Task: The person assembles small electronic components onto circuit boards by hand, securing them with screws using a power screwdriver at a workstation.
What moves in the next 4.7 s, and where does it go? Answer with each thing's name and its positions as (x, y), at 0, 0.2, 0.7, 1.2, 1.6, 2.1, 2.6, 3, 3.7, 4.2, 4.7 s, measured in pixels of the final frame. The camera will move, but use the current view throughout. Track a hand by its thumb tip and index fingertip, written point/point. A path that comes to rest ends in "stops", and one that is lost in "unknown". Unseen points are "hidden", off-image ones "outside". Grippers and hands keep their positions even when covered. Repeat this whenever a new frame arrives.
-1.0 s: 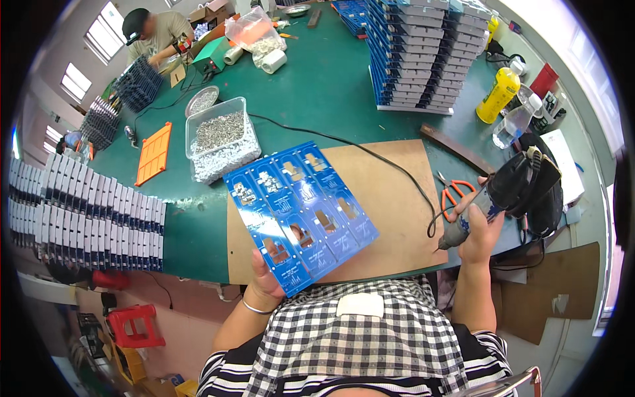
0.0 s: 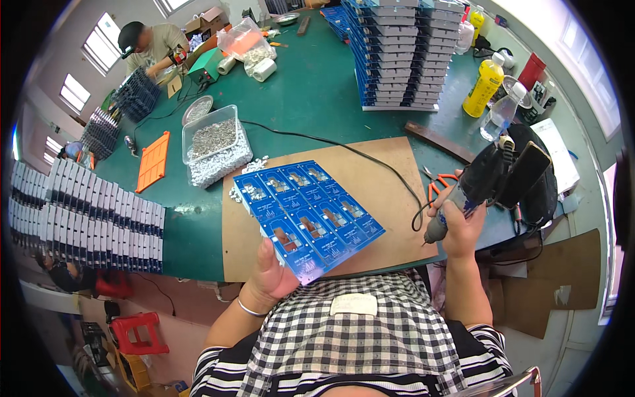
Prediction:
blue circuit board panel with white housings: (308, 218) (315, 214) (315, 209) (288, 168) outside outside outside stops
corded power screwdriver: (464, 197) (466, 193) (464, 191) (467, 196) (478, 213) (478, 211) (481, 207) (493, 220) (433, 183) (459, 103) (446, 98)
left hand: (257, 239)/(303, 218) (262, 224)/(307, 207) (263, 216)/(305, 200) (284, 218)/(297, 168) outside outside outside (386, 66)/(398, 27) (372, 93)/(355, 77) (357, 67)/(349, 59) (346, 48)/(367, 48)
right hand: (444, 202)/(457, 171) (444, 202)/(458, 171) (442, 202)/(456, 172) (443, 206)/(459, 174) (451, 222)/(466, 187) (454, 220)/(468, 186) (456, 214)/(471, 181) (471, 223)/(484, 192) (431, 172)/(424, 171) (459, 84)/(457, 82) (442, 86)/(440, 89)

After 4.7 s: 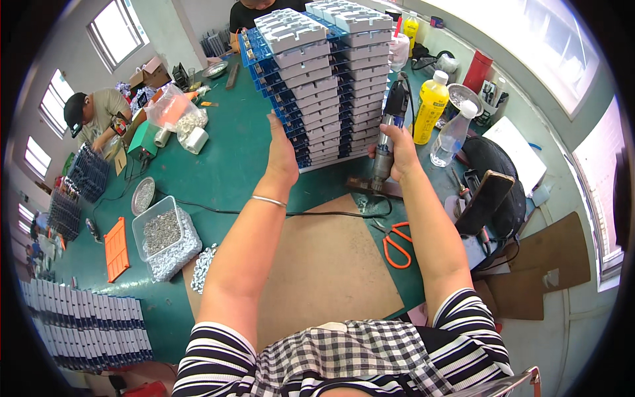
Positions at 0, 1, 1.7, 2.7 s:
left hand: (269, 111)/(294, 101) (259, 95)/(290, 88) (269, 117)/(280, 106) (318, 150)/(279, 119)
right hand: (382, 124)/(381, 125) (387, 123)/(386, 124) (386, 135)/(386, 135) (392, 132)/(384, 141)

